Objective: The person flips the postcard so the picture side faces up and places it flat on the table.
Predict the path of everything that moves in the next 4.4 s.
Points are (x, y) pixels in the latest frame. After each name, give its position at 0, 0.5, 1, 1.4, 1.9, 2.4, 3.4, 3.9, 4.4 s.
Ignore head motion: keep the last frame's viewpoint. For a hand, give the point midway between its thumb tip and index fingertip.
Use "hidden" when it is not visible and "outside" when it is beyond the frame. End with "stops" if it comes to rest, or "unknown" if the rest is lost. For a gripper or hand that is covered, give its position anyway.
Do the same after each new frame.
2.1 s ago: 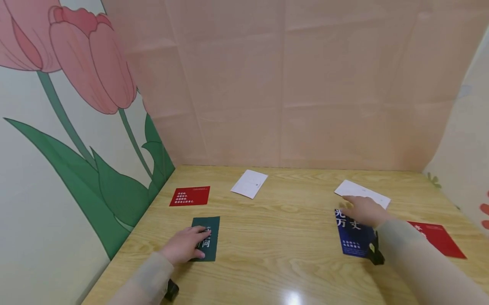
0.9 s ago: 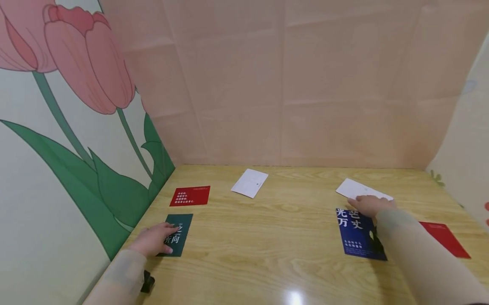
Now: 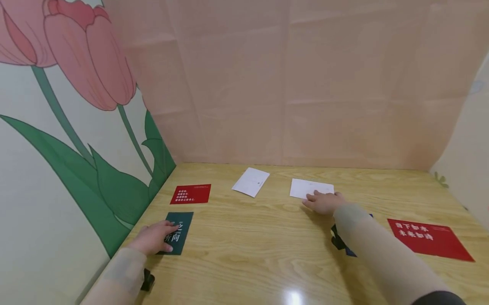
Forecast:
blue-bordered postcard with white back: (312, 190) (294, 198) (289, 210) (287, 221) (285, 231) (287, 237) (289, 247) stops
left hand: (184, 239) (184, 239) (184, 239) (183, 237) (222, 227) (270, 232) (280, 241) stops
right hand: (313, 199) (297, 212) (291, 227) (286, 242) (285, 256) (286, 264) (307, 253) (313, 244) (314, 241)

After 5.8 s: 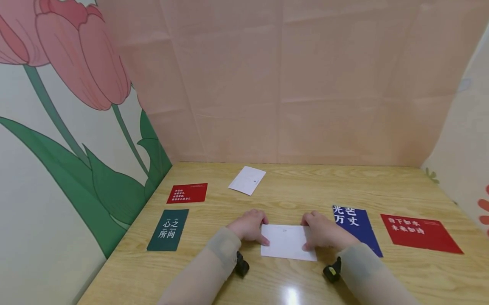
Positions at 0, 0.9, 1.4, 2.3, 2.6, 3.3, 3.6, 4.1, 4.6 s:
blue-bordered postcard with white back: (287, 241) (287, 241) (288, 241) (286, 235) (284, 229) (283, 218) (284, 223) (283, 229) (283, 232)
left hand: (278, 235) (278, 235) (276, 232) (273, 221) (272, 216) (272, 217) (272, 225) (272, 239) (272, 246)
right hand: (310, 238) (310, 238) (310, 235) (311, 223) (311, 218) (313, 219) (315, 228) (314, 239) (315, 247)

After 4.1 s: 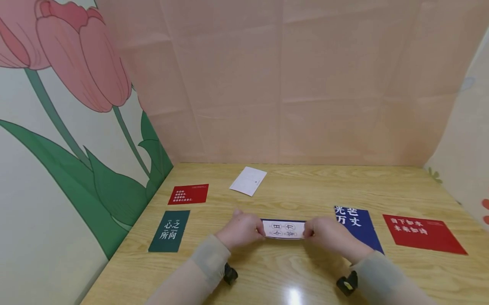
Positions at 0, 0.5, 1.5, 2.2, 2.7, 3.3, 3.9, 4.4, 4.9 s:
blue-bordered postcard with white back: (284, 230) (284, 233) (285, 233) (283, 239) (284, 240) (286, 234) (293, 213) (300, 195) (305, 186)
left hand: (273, 240) (273, 247) (273, 241) (282, 243) (288, 239) (275, 209) unknown
right hand: (315, 240) (316, 248) (311, 256) (296, 271) (291, 272) (294, 263) (305, 235) (305, 215) (303, 203)

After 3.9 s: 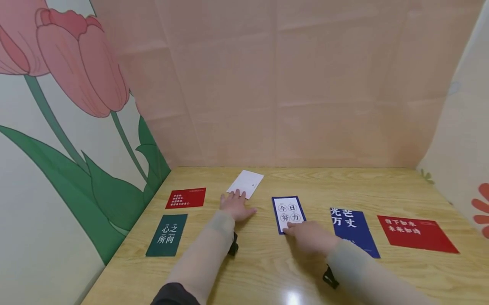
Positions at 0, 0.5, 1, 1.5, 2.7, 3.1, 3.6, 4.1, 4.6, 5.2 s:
blue-bordered postcard with white back: (290, 214) (296, 197) (301, 188) (305, 185) stops
white postcard with green stripe: (245, 185) (246, 184) (247, 187) (252, 197) (280, 237) (283, 243) stops
right hand: (302, 237) (302, 216) (300, 205) (303, 201) (300, 216) (304, 235) (307, 236) stops

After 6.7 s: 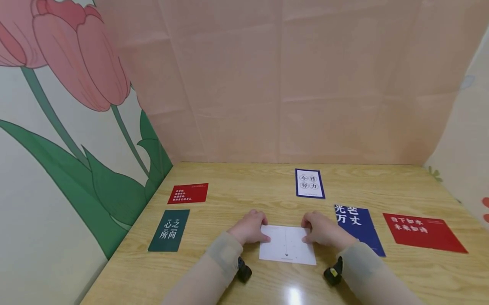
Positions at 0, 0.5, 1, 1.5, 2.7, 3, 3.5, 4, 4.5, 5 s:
white postcard with green stripe: (287, 244) (287, 244) (287, 244) (287, 243) (285, 233) (285, 228) (285, 221) (284, 225) (282, 229) (283, 233)
left hand: (277, 234) (277, 234) (278, 233) (278, 233) (274, 219) (275, 217) (275, 219) (273, 227) (273, 239) (274, 249)
right hand: (311, 236) (311, 235) (311, 235) (310, 235) (312, 221) (313, 218) (313, 219) (315, 230) (316, 241) (316, 251)

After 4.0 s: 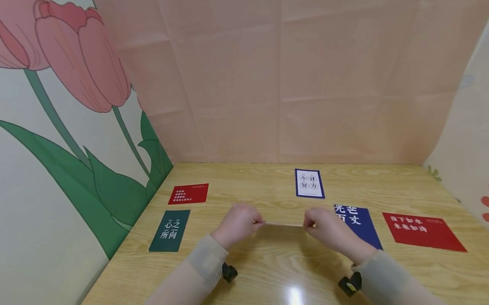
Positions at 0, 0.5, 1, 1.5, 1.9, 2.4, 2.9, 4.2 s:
white postcard with green stripe: (283, 225) (282, 228) (283, 233) (283, 235) (283, 235) (283, 236) (281, 232) (271, 210)
left hand: (273, 227) (273, 238) (274, 249) (274, 252) (276, 253) (286, 258) (288, 260) (278, 233)
right hand: (315, 229) (315, 241) (315, 250) (313, 253) (312, 254) (310, 255) (305, 253) unknown

